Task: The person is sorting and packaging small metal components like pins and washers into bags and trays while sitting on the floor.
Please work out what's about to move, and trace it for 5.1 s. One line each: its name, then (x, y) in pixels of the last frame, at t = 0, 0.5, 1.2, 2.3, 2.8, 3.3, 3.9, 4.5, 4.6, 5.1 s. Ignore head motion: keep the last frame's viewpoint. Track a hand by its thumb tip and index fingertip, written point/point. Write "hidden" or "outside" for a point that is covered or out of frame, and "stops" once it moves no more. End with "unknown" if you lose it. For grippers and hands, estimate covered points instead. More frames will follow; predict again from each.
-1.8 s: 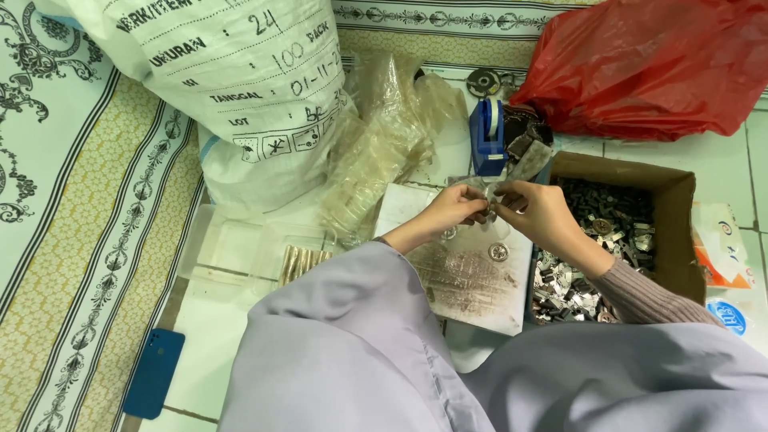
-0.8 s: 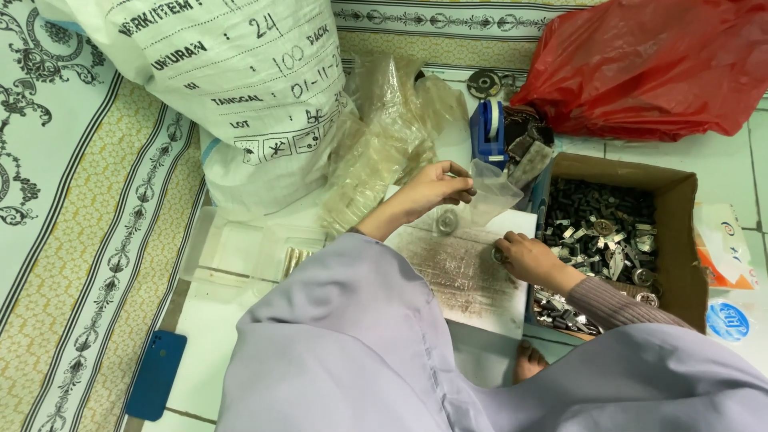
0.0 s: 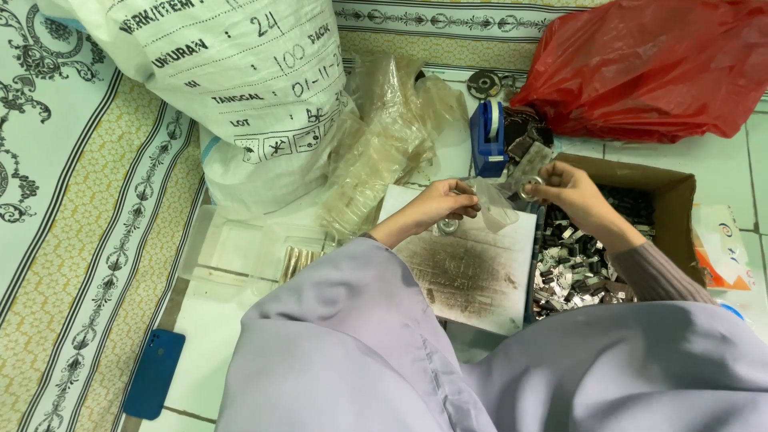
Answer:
small clear plastic bag: (484, 206) (485, 204) (494, 150) (458, 145) (484, 151) (478, 164) (488, 160) (467, 163) (463, 150) (491, 152)
round spoked metal disc: (530, 187) (508, 178) hidden hidden hidden hidden hidden hidden hidden hidden
left hand: (478, 198)/(475, 196) (477, 191)/(475, 188) (479, 151)/(480, 139) (475, 209)/(480, 186) (471, 215)/(481, 197) (478, 204)/(484, 199) (478, 198)/(476, 174) (481, 206)/(481, 209) (483, 205)/(479, 197) (481, 205)/(478, 204)
right hand: (529, 191)/(533, 183) (503, 180)/(509, 167) (487, 189)/(475, 191) (497, 196)/(491, 186) (500, 201)/(492, 197) (503, 190)/(495, 187) (513, 195)/(508, 189) (502, 207)/(494, 187) (509, 203)/(495, 178) (486, 218)/(476, 202)

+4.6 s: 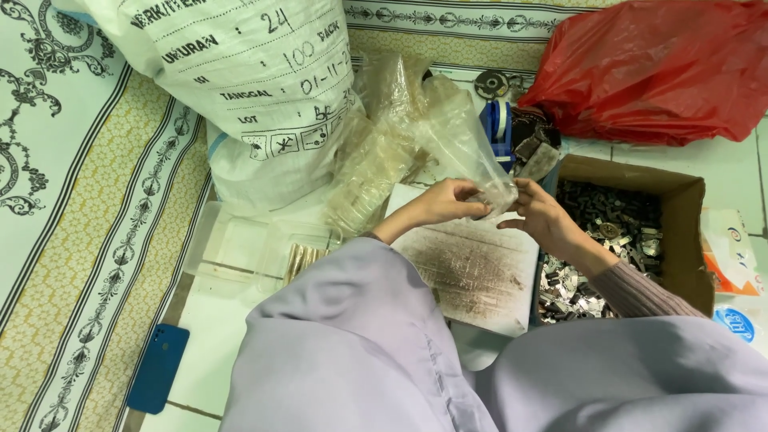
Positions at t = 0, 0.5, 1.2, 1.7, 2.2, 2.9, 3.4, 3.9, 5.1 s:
small clear plastic bag: (473, 154) (501, 157) (523, 129) (482, 150) (481, 130) (489, 177) (484, 213) (489, 212) (485, 218)
left hand: (492, 210)/(488, 202) (490, 210)/(487, 209) (493, 218)/(497, 188) (490, 216)/(498, 192) (493, 193)/(493, 184) (485, 207)/(486, 223) (463, 231)/(465, 225) (466, 203)/(474, 194) (470, 206)/(469, 185)
right hand: (519, 209)/(504, 183) (495, 224)/(485, 207) (512, 199)/(511, 175) (507, 212)/(499, 190) (512, 200)/(511, 185) (502, 218)/(489, 204) (492, 231)/(481, 225) (507, 208)/(504, 197) (540, 206)/(521, 204)

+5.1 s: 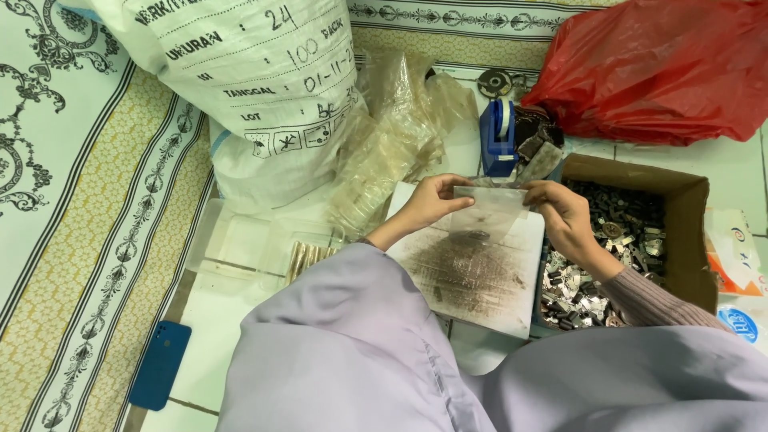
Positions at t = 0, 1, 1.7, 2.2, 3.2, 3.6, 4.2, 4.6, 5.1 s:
small clear plastic bag: (488, 214) (490, 215) (485, 215) (485, 217) (484, 223) (485, 222) (483, 231) (482, 229) (487, 213)
left hand: (474, 201)/(473, 181) (464, 200)/(475, 204) (460, 203)/(464, 200) (464, 209)/(469, 204) (467, 214)/(470, 203) (464, 218)/(473, 213) (466, 233)/(474, 228) (466, 227)/(470, 220) (479, 224)/(487, 217)
right hand: (544, 201)/(525, 199) (533, 200)/(517, 200) (520, 205)/(513, 207) (512, 218)/(507, 211) (509, 223)/(501, 220) (506, 222)/(504, 217) (503, 238)/(499, 228) (501, 233)/(498, 228) (506, 216)/(506, 215)

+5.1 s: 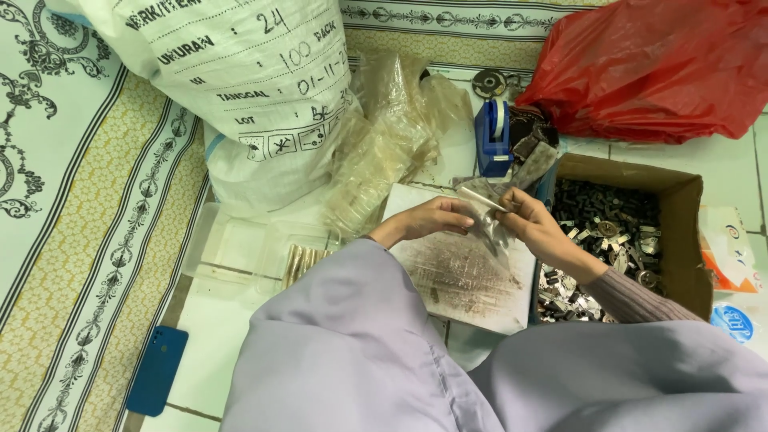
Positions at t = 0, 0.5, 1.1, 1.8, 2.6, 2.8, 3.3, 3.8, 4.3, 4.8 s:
left hand: (476, 225)/(484, 218) (473, 202)/(482, 203) (484, 199)/(488, 209) (491, 202)/(491, 202) (482, 202)/(488, 209) (475, 199)/(478, 205) (481, 202)/(484, 205) (485, 205)/(484, 199) (482, 202)/(482, 197) (474, 201)/(472, 197)
right hand: (503, 217)/(503, 215) (514, 207)/(511, 210) (506, 221)/(504, 203) (505, 207)/(500, 195) (510, 202)/(514, 217) (496, 218)/(490, 206) (499, 208)/(499, 198) (501, 209)/(495, 202) (498, 211)/(491, 203) (485, 203)/(479, 197)

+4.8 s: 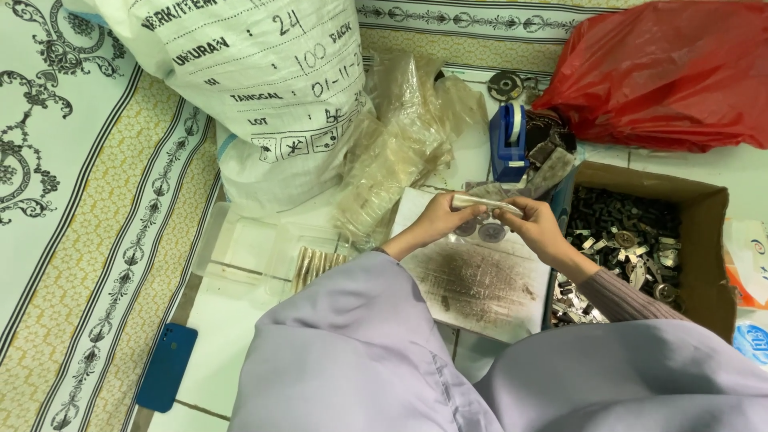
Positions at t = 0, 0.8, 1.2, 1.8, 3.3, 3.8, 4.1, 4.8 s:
small clear plastic bag: (482, 216) (471, 244) (471, 241) (472, 234) (485, 189) (495, 195) (493, 191) (496, 184)
left hand: (485, 211)/(483, 207) (475, 245)/(475, 242) (473, 240)/(472, 238) (474, 232)/(473, 231) (482, 179)/(486, 178) (480, 183)/(490, 188) (481, 183)/(491, 190) (483, 179)/(493, 183)
right hand: (496, 214)/(490, 207) (521, 161)/(524, 162) (524, 160)/(528, 162) (516, 184)/(534, 188) (493, 196)/(489, 188) (504, 193)/(499, 194) (499, 186)/(494, 186) (491, 182)/(494, 189)

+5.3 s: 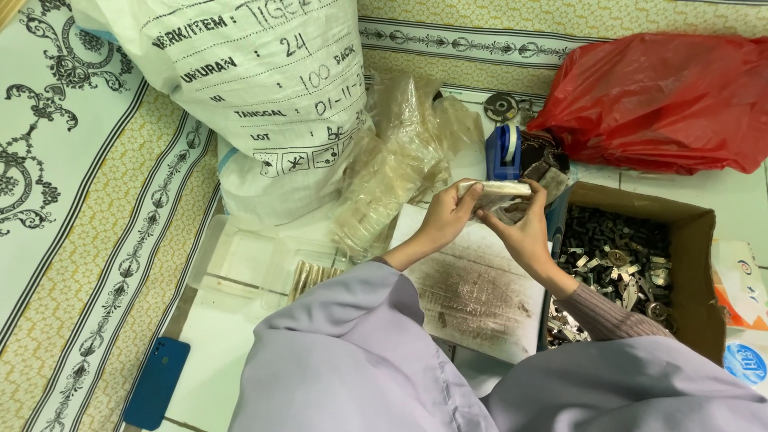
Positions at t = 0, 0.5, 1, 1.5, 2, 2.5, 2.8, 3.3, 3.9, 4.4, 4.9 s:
small clear plastic bag: (496, 197) (490, 207) (476, 210) (400, 227) (296, 254) (274, 260) (275, 262) (294, 276) stops
left hand: (479, 186)/(489, 195) (502, 221)/(487, 206) (480, 214)/(473, 198) (401, 231)/(396, 226) (299, 259)/(300, 251) (281, 270)/(281, 270) (283, 272)/(280, 274) (301, 284)/(297, 282) (309, 275)/(295, 270) (285, 274)/(297, 267) (298, 282)/(289, 267)
right hand: (479, 208)/(525, 180) (504, 189)/(510, 176) (490, 208)/(484, 196) (418, 222)/(408, 215) (322, 240)/(316, 234) (294, 254)/(291, 234) (318, 285)/(311, 268) (332, 297)/(316, 277) (344, 270)/(335, 260) (344, 264)/(333, 257) (339, 282)/(328, 258)

